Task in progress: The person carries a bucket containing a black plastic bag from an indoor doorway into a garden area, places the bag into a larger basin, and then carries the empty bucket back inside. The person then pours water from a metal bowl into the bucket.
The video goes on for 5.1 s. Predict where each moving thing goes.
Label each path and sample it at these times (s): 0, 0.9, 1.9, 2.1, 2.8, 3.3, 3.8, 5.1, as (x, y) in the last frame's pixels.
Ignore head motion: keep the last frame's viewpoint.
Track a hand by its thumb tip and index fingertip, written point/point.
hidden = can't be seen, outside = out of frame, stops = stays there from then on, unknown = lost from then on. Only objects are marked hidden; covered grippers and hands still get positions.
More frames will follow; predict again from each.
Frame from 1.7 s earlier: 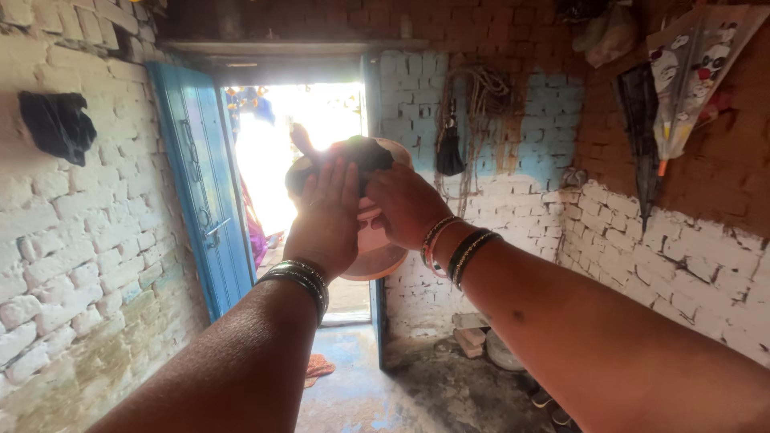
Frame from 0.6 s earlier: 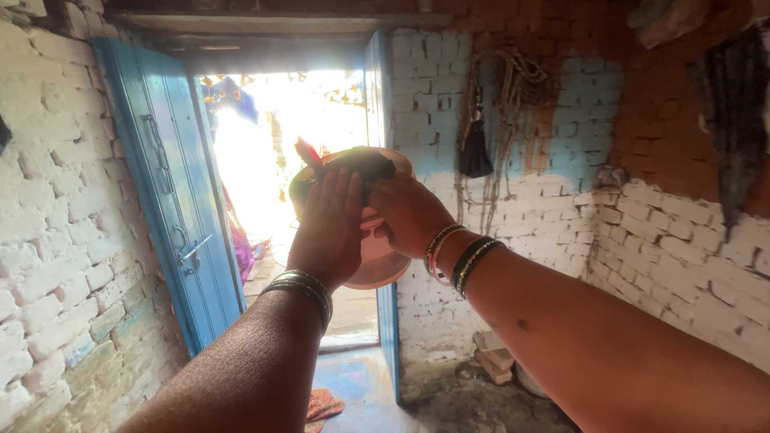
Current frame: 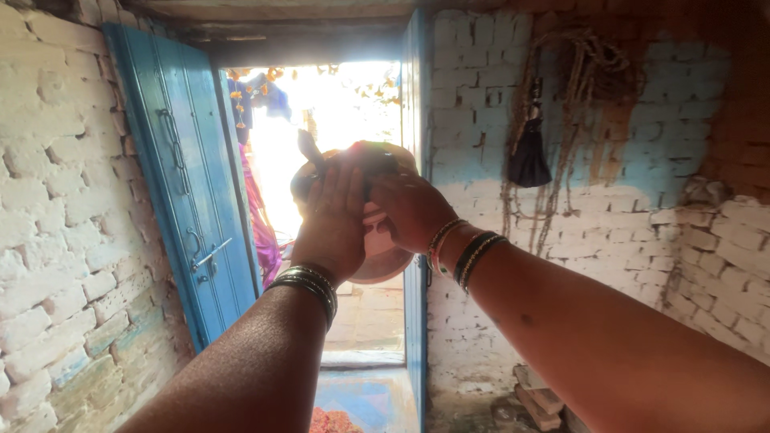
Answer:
pale pink plastic bucket: (367, 224) (332, 194) (343, 181) (345, 182) (338, 177) (343, 175) (353, 174) (366, 166)
small black plastic bag: (349, 167) (322, 152) (336, 153) (338, 154) (334, 153) (339, 153) (348, 154) (363, 149)
left hand: (366, 223)/(352, 170) (330, 191)/(323, 154) (341, 179)/(336, 153) (344, 180)/(337, 154) (338, 176)/(333, 153) (342, 174)/(339, 153) (353, 173)/(349, 154) (365, 165)/(364, 149)
right hand: (381, 225)/(364, 200) (339, 192)/(324, 169) (352, 181)/(348, 172) (353, 182)/(349, 172) (344, 178)/(339, 165) (348, 176)/(342, 163) (357, 174)/(353, 162) (370, 166)/(367, 156)

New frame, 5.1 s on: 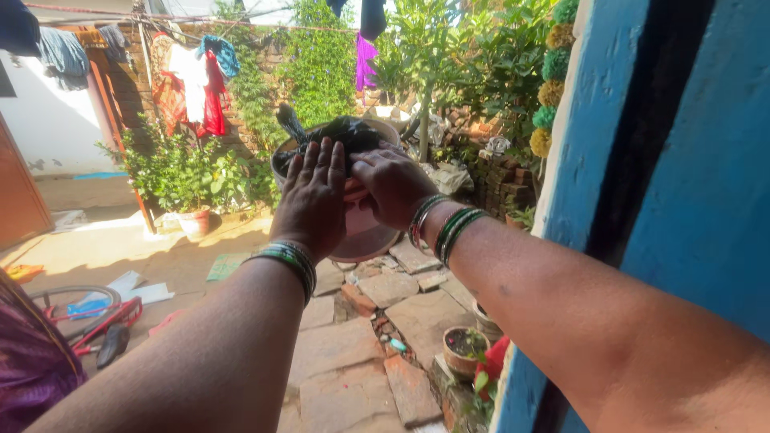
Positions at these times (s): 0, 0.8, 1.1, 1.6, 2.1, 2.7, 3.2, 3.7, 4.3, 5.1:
pale pink plastic bucket: (351, 201) (366, 178) (359, 169) (340, 157) (339, 153) (332, 143) (320, 134) (317, 132) (328, 124) (327, 120)
small black plastic bag: (333, 141) (353, 133) (349, 129) (333, 124) (334, 124) (325, 119) (317, 113) (313, 112) (324, 107) (325, 104)
left hand: (348, 195)/(336, 142) (359, 174)/(354, 135) (355, 165)/(350, 130) (338, 152)/(334, 125) (336, 149)/(334, 125) (329, 140)/(325, 120) (319, 132)/(317, 115) (316, 130)/(314, 114) (326, 124)/(324, 109) (326, 120)/(324, 106)
right hand: (365, 200)/(352, 166) (374, 181)/(362, 155) (366, 169)/(358, 143) (347, 159)/(341, 140) (345, 155)/(342, 138) (338, 146)/(333, 133) (326, 137)/(324, 126) (322, 135)/(321, 125) (334, 124)/(331, 119) (333, 122)/(330, 115)

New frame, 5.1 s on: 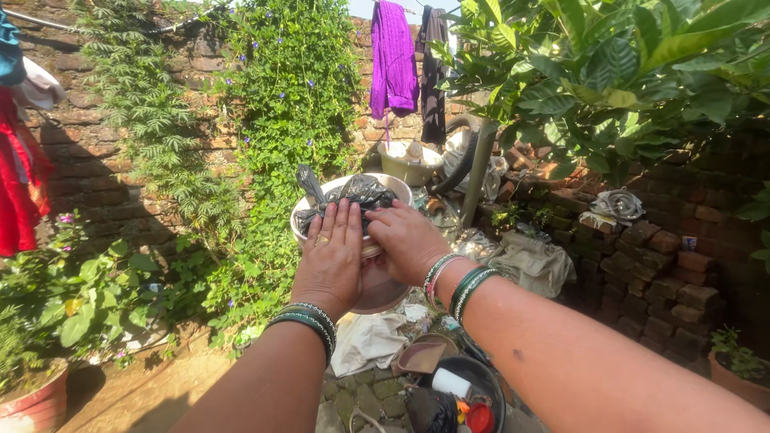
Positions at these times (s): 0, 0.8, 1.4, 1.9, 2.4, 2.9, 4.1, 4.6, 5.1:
pale pink plastic bucket: (365, 253) (307, 215) (319, 195) (346, 193) (358, 190) (361, 195) (395, 200) (391, 212) (374, 219)
small black plastic bag: (354, 197) (299, 172) (313, 163) (340, 166) (355, 164) (361, 171) (393, 179) (392, 192) (376, 202)
left hand: (359, 253)/(352, 203) (310, 220)/(298, 177) (320, 201)/(313, 167) (346, 199)/(341, 170) (357, 194)/(355, 168) (360, 199)/(360, 174) (394, 207)/(392, 184) (391, 220)/(390, 197) (372, 227)/(375, 207)
right hand: (383, 256)/(374, 234) (320, 218)/(315, 203) (329, 199)/(328, 188) (354, 199)/(353, 187) (366, 196)/(364, 185) (368, 202)/(368, 191) (401, 207)/(400, 198) (398, 219)/(396, 210) (380, 227)/(379, 219)

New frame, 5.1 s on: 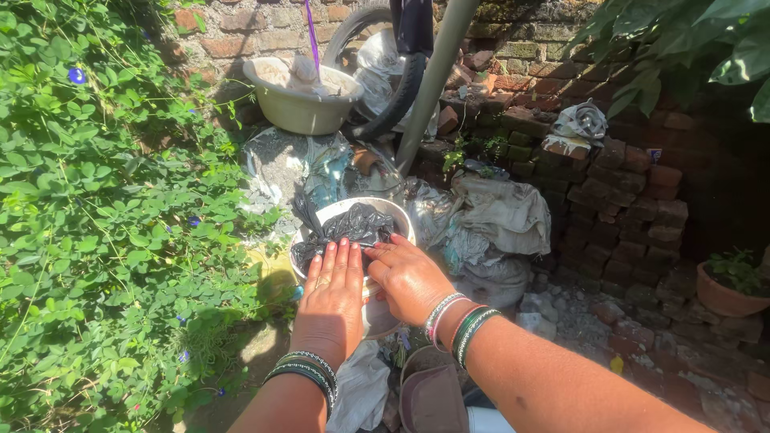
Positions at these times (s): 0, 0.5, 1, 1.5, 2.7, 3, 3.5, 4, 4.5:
pale pink plastic bucket: (362, 274) (362, 324) (373, 379) (382, 427) outside outside outside outside outside
small black plastic bag: (350, 231) (354, 293) (367, 355) (378, 401) outside outside outside outside outside
left hand: (360, 292)/(352, 243) (364, 352)/(357, 311) (365, 398)/(366, 369) outside/(375, 413) outside outside outside outside outside
right hand: (383, 292)/(376, 274) (385, 350)/(377, 334) (386, 398)/(382, 390) outside/(387, 427) outside outside outside outside outside

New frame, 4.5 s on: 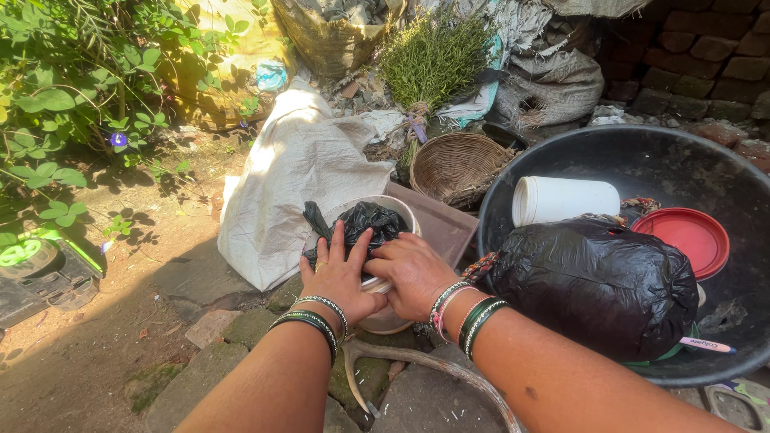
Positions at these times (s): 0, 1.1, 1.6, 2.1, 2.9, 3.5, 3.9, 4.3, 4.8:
pale pink plastic bucket: (365, 266) (373, 278) stops
small black plastic bag: (359, 231) (365, 256) (376, 265) (378, 268) (373, 272) (374, 269) (378, 275) stops
left hand: (384, 303)/(368, 228) (360, 274)/(345, 260) (362, 255)/(353, 249) (359, 225)/(346, 227) (369, 236)/(344, 221) (363, 247)/(356, 235) (359, 233)/(356, 225) (364, 225)/(363, 220) (372, 228)/(364, 219)
right hand: (389, 292)/(371, 272) (411, 307)/(404, 300) (397, 269)/(379, 228) (395, 228)/(395, 220) (383, 237)/(385, 227) (383, 242)/(390, 234) (378, 227)/(373, 217) (380, 237)/(382, 227) (386, 230)/(390, 222)

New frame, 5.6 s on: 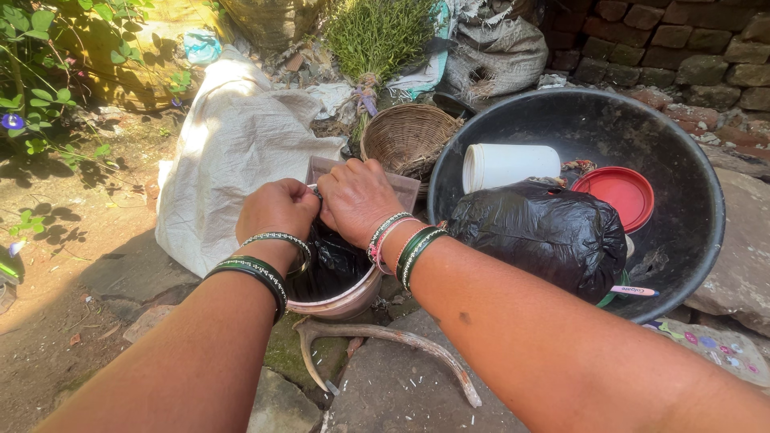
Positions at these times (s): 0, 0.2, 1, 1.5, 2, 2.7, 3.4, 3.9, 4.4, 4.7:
small black plastic bag: (327, 259) (328, 257) (331, 254) (328, 254) (326, 252) (326, 249) (326, 245) (324, 240) stops
left hand: (311, 196)/(307, 196) (307, 198)/(305, 201) (322, 203)/(314, 206) (306, 195)/(300, 199) (299, 185)/(291, 193) (284, 185)/(284, 194) (305, 181)/(297, 191) (279, 183)/(283, 192) (269, 179)/(270, 188) (261, 177)/(269, 189)
right hand: (326, 207)/(332, 197) (326, 209)/(329, 199) (336, 204)/(337, 200) (326, 204)/(331, 195) (319, 206)/(318, 193) (324, 193)/(323, 185) (330, 187)/(335, 183) (331, 186)/(337, 174) (349, 142)/(359, 156) (390, 117)/(358, 151)

